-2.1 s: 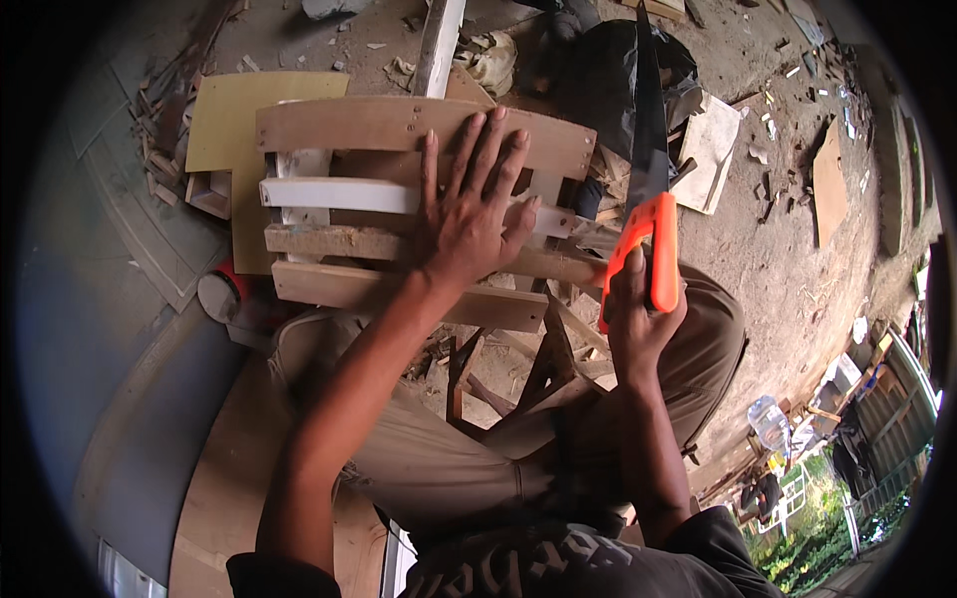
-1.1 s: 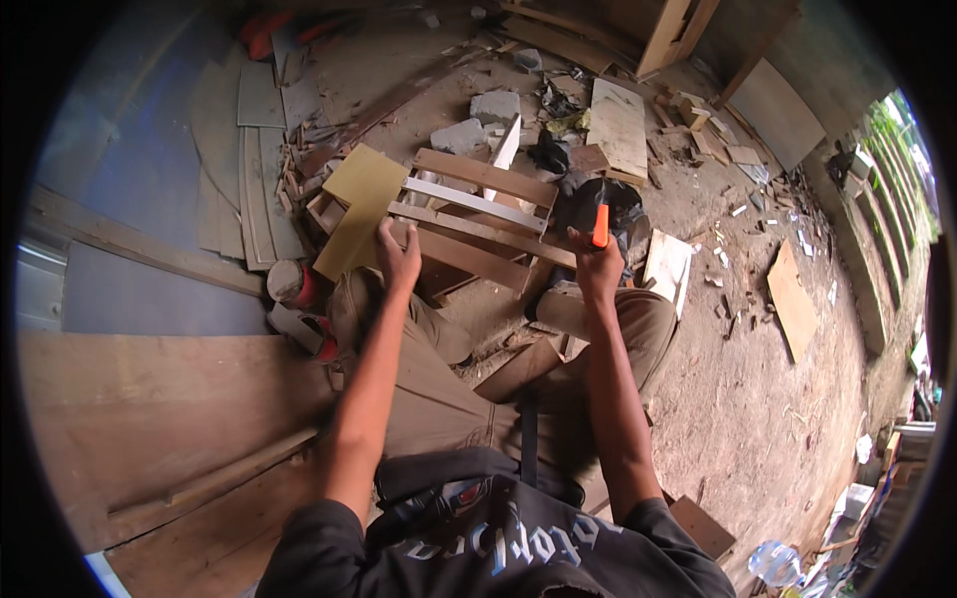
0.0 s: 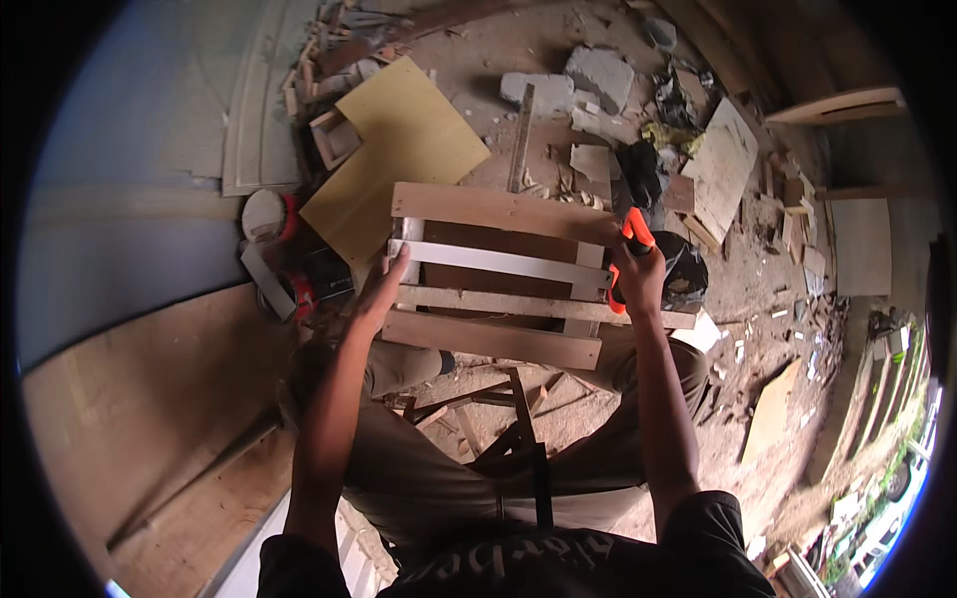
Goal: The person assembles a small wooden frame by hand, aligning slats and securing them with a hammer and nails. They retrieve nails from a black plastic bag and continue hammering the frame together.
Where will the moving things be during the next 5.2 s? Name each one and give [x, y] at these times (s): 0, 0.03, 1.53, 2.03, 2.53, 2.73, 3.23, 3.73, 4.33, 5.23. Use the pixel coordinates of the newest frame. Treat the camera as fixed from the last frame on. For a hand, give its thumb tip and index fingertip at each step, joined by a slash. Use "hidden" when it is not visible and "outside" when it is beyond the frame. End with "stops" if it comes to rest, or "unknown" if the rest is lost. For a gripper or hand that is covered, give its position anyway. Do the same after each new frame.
hand saw with orange handle: [631, 232] [634, 227] [628, 409] [621, 377] [617, 370] [638, 392] [629, 413] [512, 419] [468, 379] [600, 434]
left hand: [404, 240]/[393, 237] [407, 235]/[396, 233] [468, 393]/[463, 365] [485, 395]/[478, 374] [473, 387]/[470, 369] [366, 432]/[354, 414] [387, 456]/[381, 441] [359, 434]/[368, 428] [361, 435]/[384, 449] [313, 439]/[310, 421]
right hand: [613, 229]/[617, 231] [614, 226]/[618, 231] [608, 431]/[601, 429] [603, 403]/[602, 402] [601, 395]/[600, 398] [613, 420]/[615, 424] [596, 444]/[598, 443] [511, 462]/[523, 461] [492, 451]/[512, 438] [581, 462]/[584, 460]

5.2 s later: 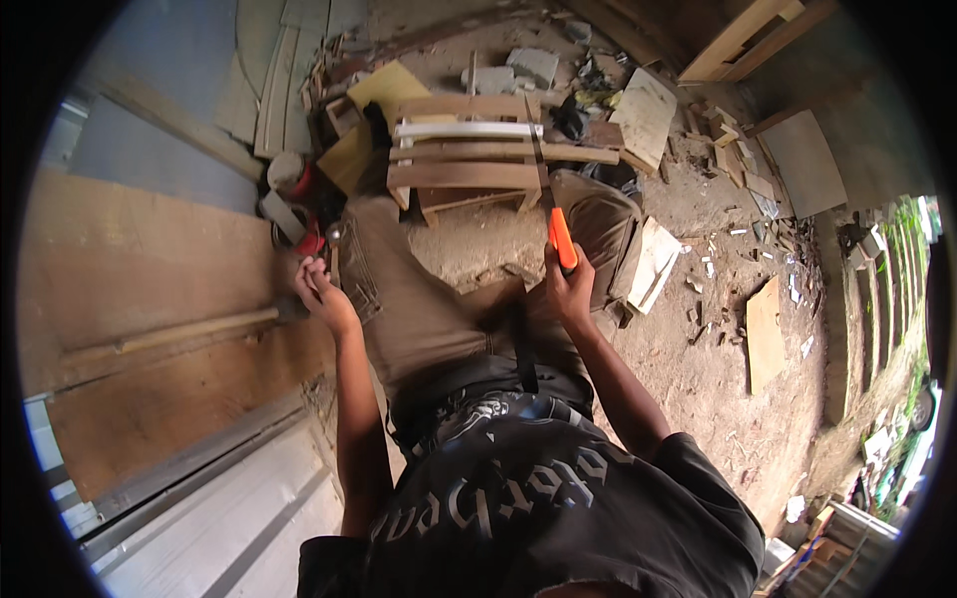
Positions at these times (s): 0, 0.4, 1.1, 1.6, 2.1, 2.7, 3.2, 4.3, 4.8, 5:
left hand: [312, 268]/[312, 261] [472, 213]/[463, 203] [516, 202]/[510, 146] [525, 193]/[512, 154] [520, 171]/[517, 160] [518, 160]/[504, 170] [515, 160]/[509, 174] [518, 160]/[505, 171] [502, 167]/[499, 177] [502, 166]/[500, 175]
right hand: [548, 248]/[553, 256] [560, 248]/[561, 253] [556, 252]/[557, 263] [561, 243]/[564, 257] [566, 245]/[566, 257] [558, 242]/[556, 267] [559, 250]/[560, 277] [564, 239]/[566, 254] [561, 267]/[566, 268] [545, 274]/[551, 279]

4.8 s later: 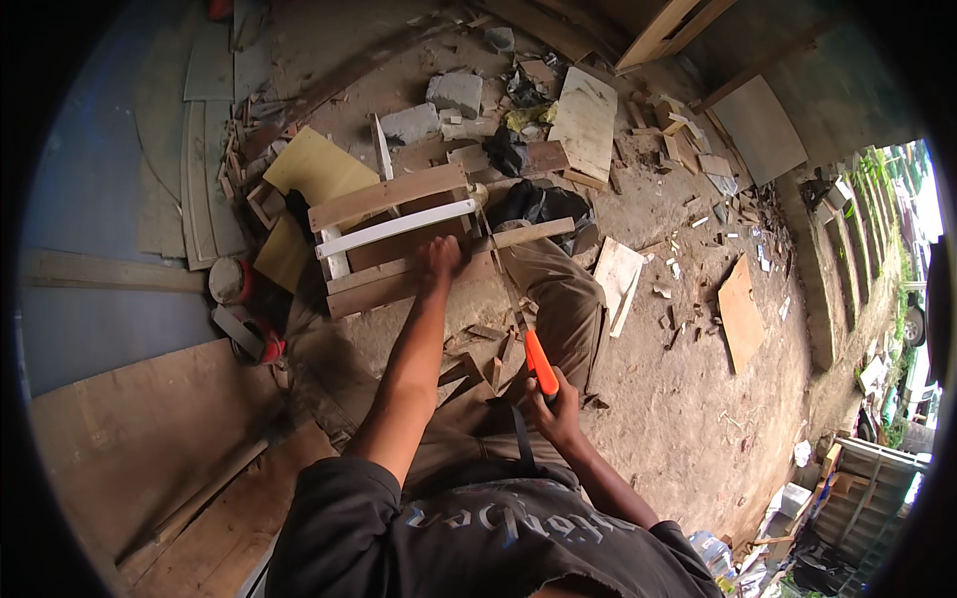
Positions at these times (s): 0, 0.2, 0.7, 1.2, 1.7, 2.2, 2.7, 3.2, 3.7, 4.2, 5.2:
hand saw with orange handle: [528, 332] [520, 341] [519, 344] [525, 331] [507, 330] [496, 335] [528, 309] [539, 300] [532, 286] [525, 293] [531, 300]
left hand: [450, 240]/[450, 249] [450, 240]/[450, 248] [443, 240]/[440, 244] [443, 240]/[442, 245] [475, 240]/[473, 249] [474, 242]/[474, 249] [460, 242]/[454, 248] [454, 247]/[450, 254] [479, 241]/[463, 251] [476, 240]/[461, 252] [467, 253]/[457, 258]
right hand: [529, 383]/[535, 381] [514, 390]/[522, 390] [507, 397]/[516, 392] [524, 379]/[528, 382] [522, 371]/[515, 390] [492, 376]/[491, 391] [520, 348]/[528, 369] [535, 334]/[545, 366] [539, 321]/[550, 354] [528, 320]/[539, 344] [536, 324]/[542, 348]

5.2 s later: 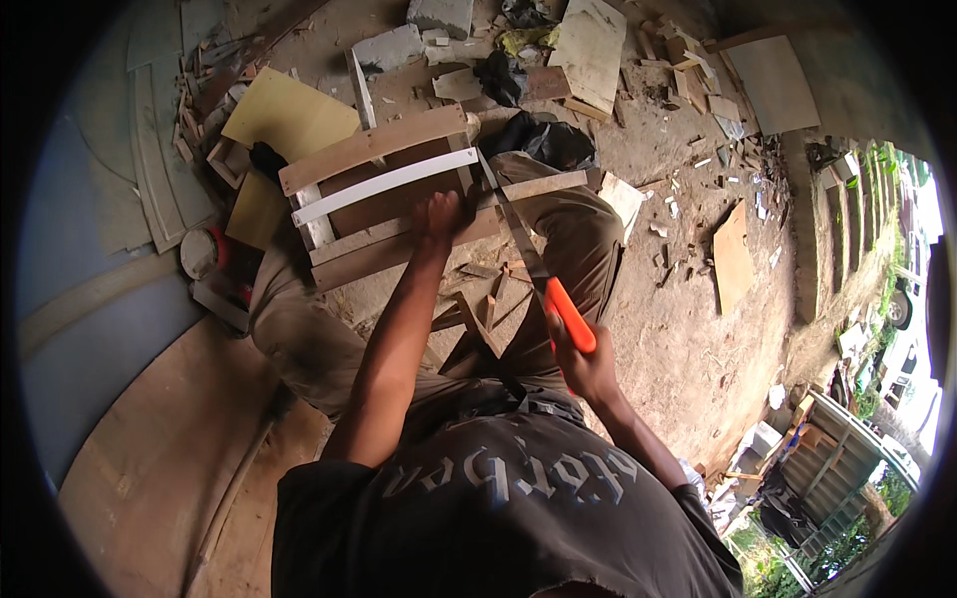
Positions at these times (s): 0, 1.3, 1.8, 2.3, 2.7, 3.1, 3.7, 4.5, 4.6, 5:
hand saw with orange handle: [546, 281] [518, 213] [505, 195] [530, 233] [508, 208] [514, 262] [522, 252] [528, 226] [535, 228] [537, 214]
slatted wooden frame: [387, 197] [389, 196] [386, 192] [393, 199] [387, 211] [387, 220] [389, 213] [394, 188] stops
left hand: [463, 199]/[451, 203] [459, 199]/[450, 208] [467, 195]/[457, 203] [465, 195]/[459, 204] [463, 206]/[456, 219] [452, 217]/[444, 229] [451, 249]/[442, 221] [450, 210]/[455, 194] [454, 206]/[453, 203] [465, 193]/[452, 203]
right hand: [552, 312]/[554, 331] [517, 245]/[524, 267] [506, 250]/[518, 250] [532, 285]/[537, 285] [516, 269]/[520, 276] [519, 318]/[524, 319] [520, 305]/[525, 301] [525, 275]/[530, 276] [527, 277]/[532, 277] [534, 265]/[534, 272]

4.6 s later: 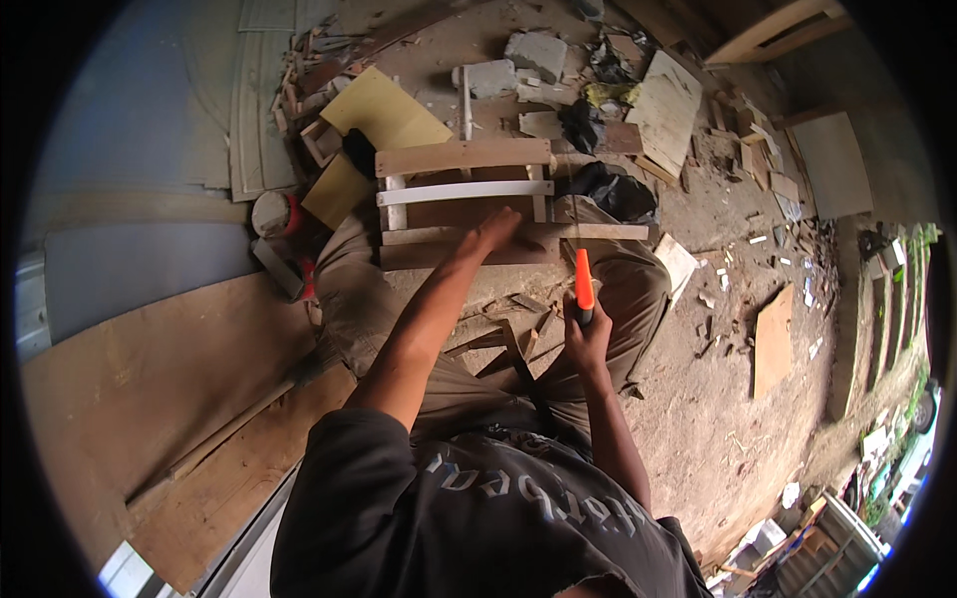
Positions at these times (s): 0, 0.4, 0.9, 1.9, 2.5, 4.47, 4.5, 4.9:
hand saw with orange handle: [580, 254] [584, 240] [585, 340] [568, 226] [577, 222] [571, 205] [572, 208] [589, 342]
right hand: [565, 298]/[570, 301] [574, 286]/[573, 295] [575, 385]/[576, 388] [557, 271]/[560, 287] [568, 266]/[570, 289] [565, 237]/[566, 256] [564, 244]/[565, 263] [584, 367]/[582, 366]

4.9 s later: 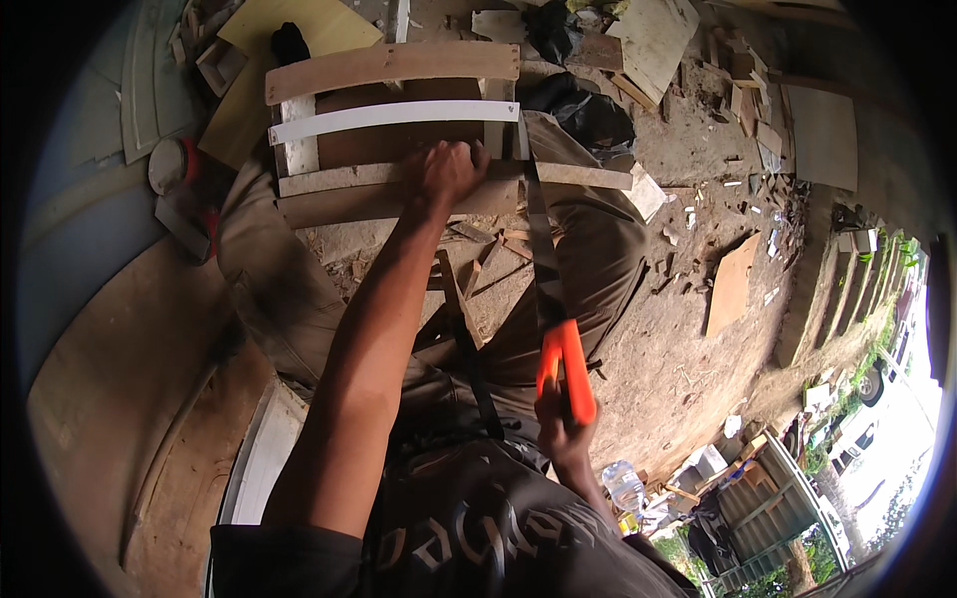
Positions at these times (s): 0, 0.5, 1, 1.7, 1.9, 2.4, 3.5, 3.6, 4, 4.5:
hand saw with orange handle: [556, 326] [534, 196] [582, 267] [561, 271] [563, 272] [543, 302] [547, 318] [550, 324] [552, 323] [551, 347]
slatted wooden frame: [396, 133] [398, 129] [407, 126] [393, 127] [394, 123] [395, 111] [395, 118] stops
left hand: [473, 153]/[458, 162] [474, 153]/[465, 153] [495, 144]/[475, 139] [491, 159]/[480, 143] [491, 153]/[478, 137] [486, 122]/[459, 125] [460, 189]/[463, 136] [461, 189]/[464, 135] [469, 193]/[473, 135] [476, 195]/[481, 134]
right hand: [549, 360]/[545, 353] [517, 232]/[514, 248] [544, 314]/[541, 324] [532, 315]/[534, 318] [535, 314]/[534, 316] [523, 347]/[521, 350] [530, 383]/[533, 366] [539, 386]/[538, 368] [542, 383]/[540, 370] [542, 413]/[554, 392]

